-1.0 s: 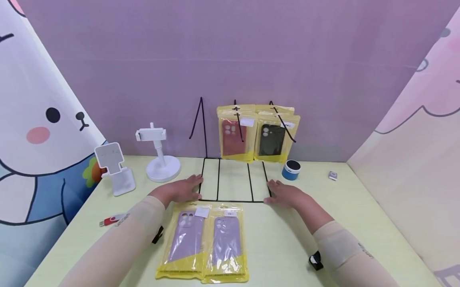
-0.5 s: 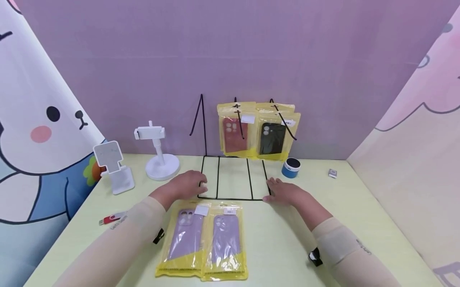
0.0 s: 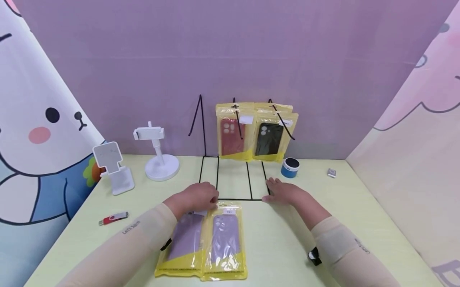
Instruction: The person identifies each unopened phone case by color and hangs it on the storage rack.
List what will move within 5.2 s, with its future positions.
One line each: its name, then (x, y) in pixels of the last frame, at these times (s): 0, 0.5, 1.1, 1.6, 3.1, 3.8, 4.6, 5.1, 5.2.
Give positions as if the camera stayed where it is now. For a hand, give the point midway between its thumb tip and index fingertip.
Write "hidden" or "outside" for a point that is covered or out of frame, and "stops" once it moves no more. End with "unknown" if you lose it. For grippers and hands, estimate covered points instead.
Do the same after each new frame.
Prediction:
purple phone case in yellow pouch: (225, 241) (225, 241) (226, 241) (229, 237) (191, 156) (196, 144) (197, 128) (200, 129) (201, 129)
left hand: (212, 206) (215, 201) (219, 202) (227, 196) (181, 133) (183, 121) (186, 105) stops

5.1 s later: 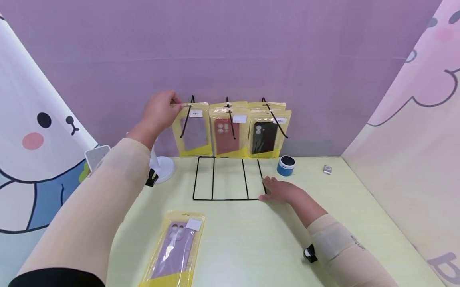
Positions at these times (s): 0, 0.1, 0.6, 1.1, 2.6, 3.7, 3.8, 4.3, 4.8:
purple phone case in yellow pouch: (174, 250) (174, 250) (174, 250) (174, 250) (176, 251) (186, 170) (187, 168) (188, 161) (187, 150)
left hand: (179, 105) (178, 104) (168, 111) (180, 164) (175, 211) (165, 147) (164, 143) (167, 138) (171, 128)

